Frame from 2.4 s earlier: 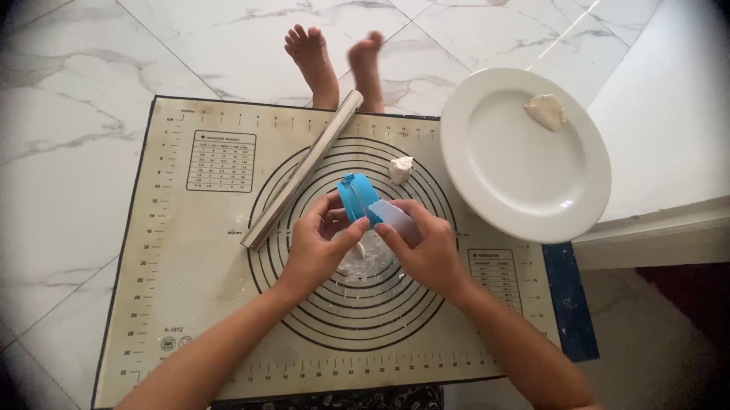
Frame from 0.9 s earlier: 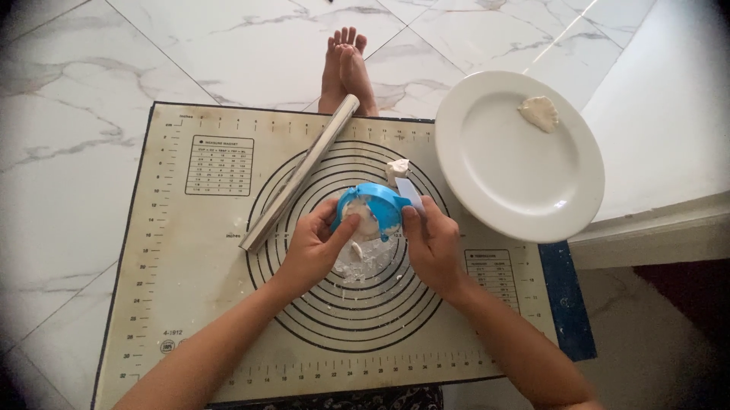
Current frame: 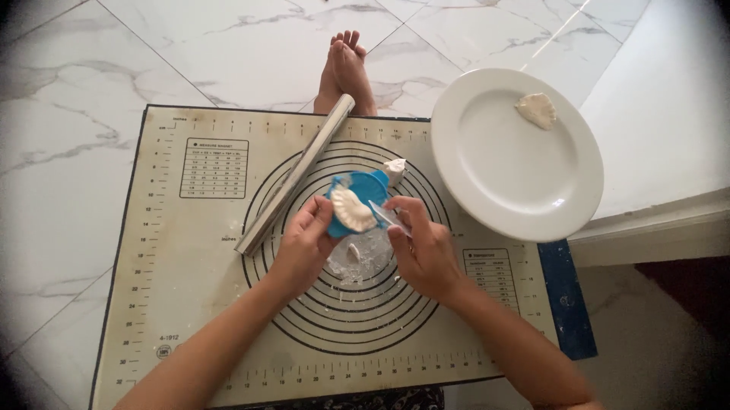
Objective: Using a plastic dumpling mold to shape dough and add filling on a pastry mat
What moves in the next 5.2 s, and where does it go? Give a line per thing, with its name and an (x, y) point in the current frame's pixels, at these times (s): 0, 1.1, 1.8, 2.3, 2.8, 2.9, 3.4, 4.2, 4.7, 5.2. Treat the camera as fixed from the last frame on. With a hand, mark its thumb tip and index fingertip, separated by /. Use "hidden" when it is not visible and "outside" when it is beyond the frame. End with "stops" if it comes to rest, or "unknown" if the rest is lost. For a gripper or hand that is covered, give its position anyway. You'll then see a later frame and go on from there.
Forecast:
blue plastic dumpling mold: (358, 203) (330, 226) (330, 232) (324, 228) (322, 227) (320, 226) (318, 223) (323, 225) (330, 223) (337, 224)
white plastic dough scraper: (390, 219) (402, 245) (394, 254) (389, 262) (382, 272) (380, 272) (380, 268) (350, 261) (353, 250) (352, 250)
crimped dough dumpling: (351, 210) (328, 228) (325, 233) (323, 229) (322, 229) (322, 228) (319, 225) (326, 227) (338, 228) (344, 232)
left hand: (326, 202)/(343, 202) (313, 200)/(335, 192) (309, 208)/(334, 194) (305, 210)/(326, 189) (303, 215)/(319, 190) (303, 215)/(319, 190) (297, 211)/(314, 187) (307, 217)/(319, 186) (316, 222)/(323, 187) (324, 227)/(338, 193)
right hand: (392, 228)/(385, 205) (363, 254)/(363, 248) (357, 260)/(355, 257) (351, 261)/(346, 259) (348, 261)/(348, 259) (347, 260)/(347, 259) (347, 257)/(347, 253) (344, 259)/(342, 255) (351, 258)/(353, 258) (351, 260)/(357, 265)

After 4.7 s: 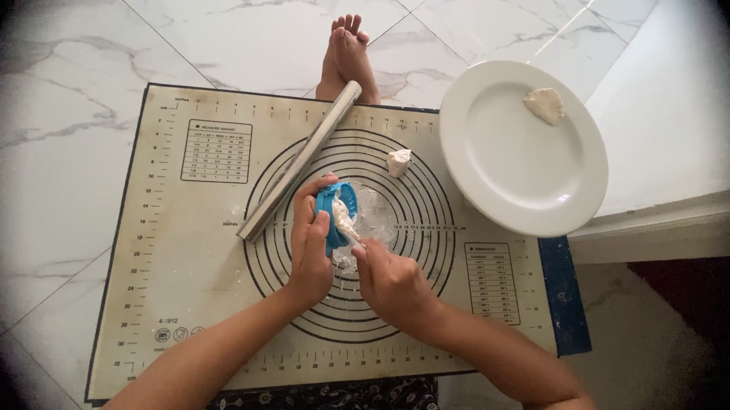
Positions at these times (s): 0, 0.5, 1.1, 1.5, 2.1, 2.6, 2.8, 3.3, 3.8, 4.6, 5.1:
blue plastic dumpling mold: (335, 213) (343, 215) (343, 217) (343, 217) (348, 219) (349, 219) (352, 223) (339, 236) (335, 238) (337, 256) (323, 256)
white plastic dough scraper: (357, 241) (356, 242) (357, 242) (358, 242) (362, 243) (364, 240) (363, 244) (369, 220) (424, 232) (421, 232) (419, 234)
crimped dough dumpling: (343, 219) (349, 223) (350, 222) (350, 221) (356, 228) (356, 229) (355, 230) (338, 241) (335, 240) (339, 259) (328, 260)
left hand: (322, 212)/(330, 176) (330, 217)/(345, 183) (332, 222)/(347, 192) (331, 221)/(348, 192) (341, 233)/(357, 216) (340, 232)/(354, 209) (337, 224)/(360, 209) (331, 209)/(349, 223) (342, 214)/(357, 203) (352, 221)/(357, 228) (339, 212)/(346, 234)
right hand: (355, 250)/(357, 250) (355, 252)/(361, 257) (359, 248)/(364, 263) (362, 251)/(367, 272) (367, 255)/(371, 268) (370, 251)/(371, 260) (368, 250)/(367, 273) (384, 224)/(376, 216) (385, 222)/(373, 218) (385, 229)/(371, 229) (374, 240)/(366, 241)

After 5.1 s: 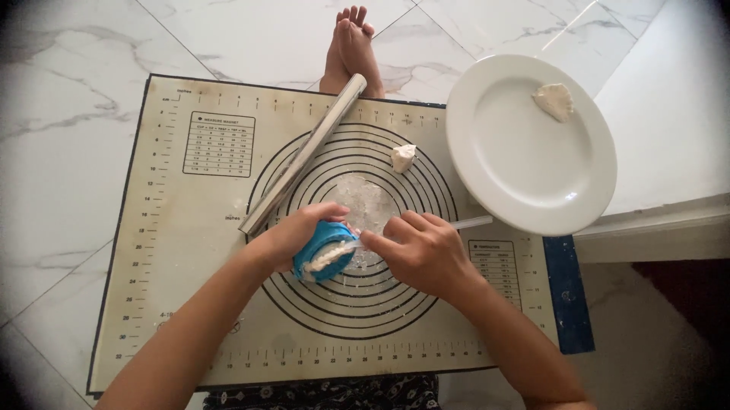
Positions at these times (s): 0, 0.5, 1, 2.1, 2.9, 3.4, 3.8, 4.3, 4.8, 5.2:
blue plastic dumpling mold: (325, 252) (323, 250) (333, 247) (331, 235) (329, 224) (332, 236) (336, 237) (336, 237) (339, 244) (338, 265)
white plastic dough scraper: (422, 231) (421, 233) (424, 233) (388, 271) (429, 215) (429, 243) (433, 231) (439, 213) (380, 266) (392, 284)
crimped dough dumpling: (330, 256) (327, 255) (337, 249) (339, 260) (376, 224) (370, 232) (378, 226) (386, 215) (365, 232) (362, 268)
left hand: (342, 208)/(348, 230) (343, 200)/(347, 230) (347, 204)/(347, 230) (339, 186)/(354, 222) (318, 170)/(344, 196) (330, 172)/(344, 212) (332, 177)/(352, 211) (334, 174)/(349, 212) (338, 178)/(347, 221) (345, 201)/(360, 241)
right hand: (377, 237)/(369, 238) (378, 235)/(374, 235) (377, 237)/(373, 236) (353, 257)/(343, 249) (383, 227)/(379, 214) (377, 257)/(377, 226) (382, 246)/(395, 197) (391, 232)/(392, 207) (368, 255)/(360, 243) (383, 270)/(366, 265)

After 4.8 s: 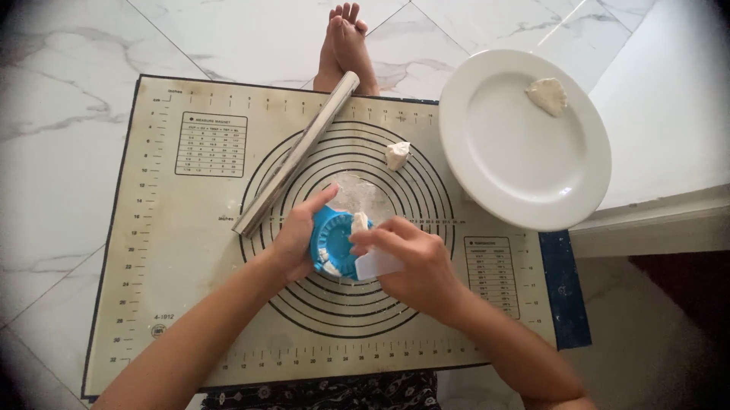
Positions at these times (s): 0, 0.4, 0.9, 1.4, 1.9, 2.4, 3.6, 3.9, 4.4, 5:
blue plastic dumpling mold: (335, 243) (335, 263) (335, 243) (329, 231) (312, 208) (317, 207) (316, 208) (314, 208) (317, 205) (328, 200)
white plastic dough scraper: (376, 264) (389, 283) (420, 211) (403, 209) (622, 97) (574, 90) (570, 91) (578, 90) (373, 188) (395, 213)
crimped dough dumpling: (360, 230) (358, 267) (366, 224) (367, 228) (549, 106) (528, 107) (525, 104) (529, 104) (541, 106) (541, 106)
left hand: (333, 176)/(343, 219) (341, 199)/(357, 239) (330, 185)/(349, 223) (314, 165)/(324, 212) (276, 161)/(305, 172) (283, 160)/(313, 174) (276, 155)/(303, 186) (275, 156)/(300, 186) (292, 167)/(318, 176) (316, 178)/(334, 182)
right hand: (364, 254)/(356, 241) (380, 268)/(362, 263) (383, 224)/(383, 220) (369, 236)/(370, 223) (563, 107)/(578, 87) (541, 105)/(543, 95) (535, 109)/(549, 95) (541, 89)/(559, 89) (375, 191)/(374, 181) (366, 196)/(357, 183)

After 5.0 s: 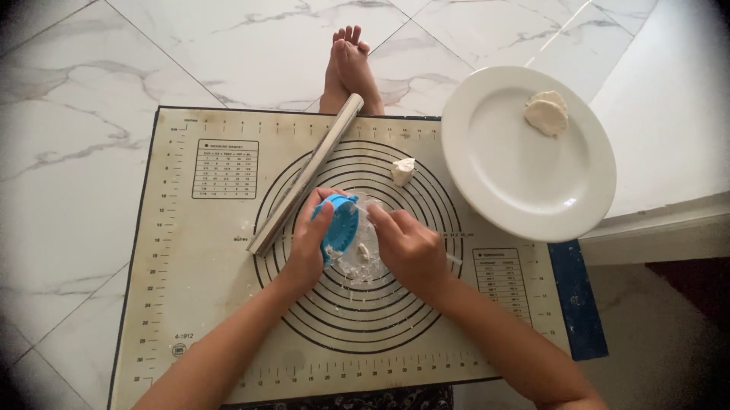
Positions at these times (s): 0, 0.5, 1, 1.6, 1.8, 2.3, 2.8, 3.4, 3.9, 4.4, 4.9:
blue plastic dumpling mold: (339, 224) (339, 229) (335, 232) (343, 182) (343, 182) (351, 179) (341, 176) (348, 183) stops
white plastic dough scraper: (405, 233) (419, 240) (431, 244) (418, 196) (416, 196) (418, 203) (410, 201) (412, 196) (407, 198) (415, 195) (414, 195)
left hand: (327, 205)/(344, 206) (341, 214)/(346, 212) (334, 216)/(340, 212) (331, 165)/(357, 150) (330, 163)/(358, 149) (360, 180)/(369, 157) (326, 160)/(352, 142) (331, 164)/(367, 148) (339, 168)/(371, 151) (338, 165)/(367, 144) (339, 169)/(373, 150)
right hand: (376, 218)/(367, 206) (377, 222)/(363, 213) (382, 226)/(376, 221) (376, 172)/(372, 166) (376, 171)/(370, 165) (379, 182)/(377, 182) (381, 179)/(379, 184) (386, 175)/(381, 175) (374, 185)/(375, 188) (388, 173)/(387, 175) (390, 175)/(384, 176)

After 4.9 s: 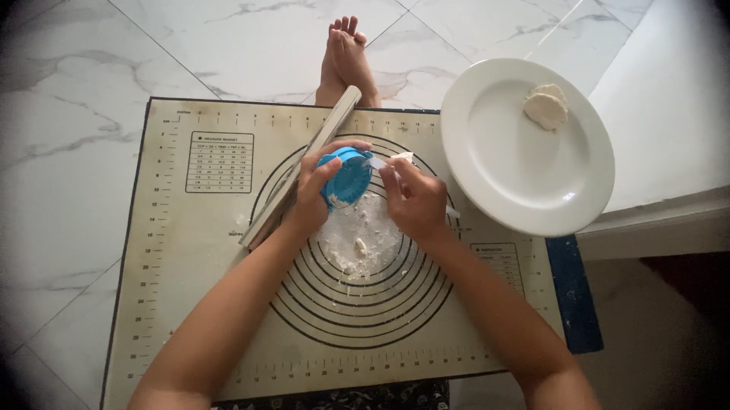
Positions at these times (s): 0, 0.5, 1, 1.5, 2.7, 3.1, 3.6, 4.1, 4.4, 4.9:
blue plastic dumpling mold: (347, 177) (345, 175) (347, 175) (348, 173) (359, 186) stops
left hand: (334, 159)/(369, 141) (333, 157)/(367, 142) (338, 158)/(370, 140) (332, 155)/(364, 138) (345, 161)/(372, 150) (342, 161)/(368, 145) (347, 163)/(371, 151) (357, 169)/(376, 157) (348, 163)/(371, 153) (348, 163)/(371, 150)
right hand: (386, 166)/(380, 168) (364, 181)/(367, 183) (378, 168)/(383, 167) (383, 166)/(378, 158) (381, 167)/(383, 170) (377, 168)/(385, 174) (372, 169)/(381, 170) (379, 171)/(382, 178) (366, 181)/(376, 186) (375, 170)/(384, 174)

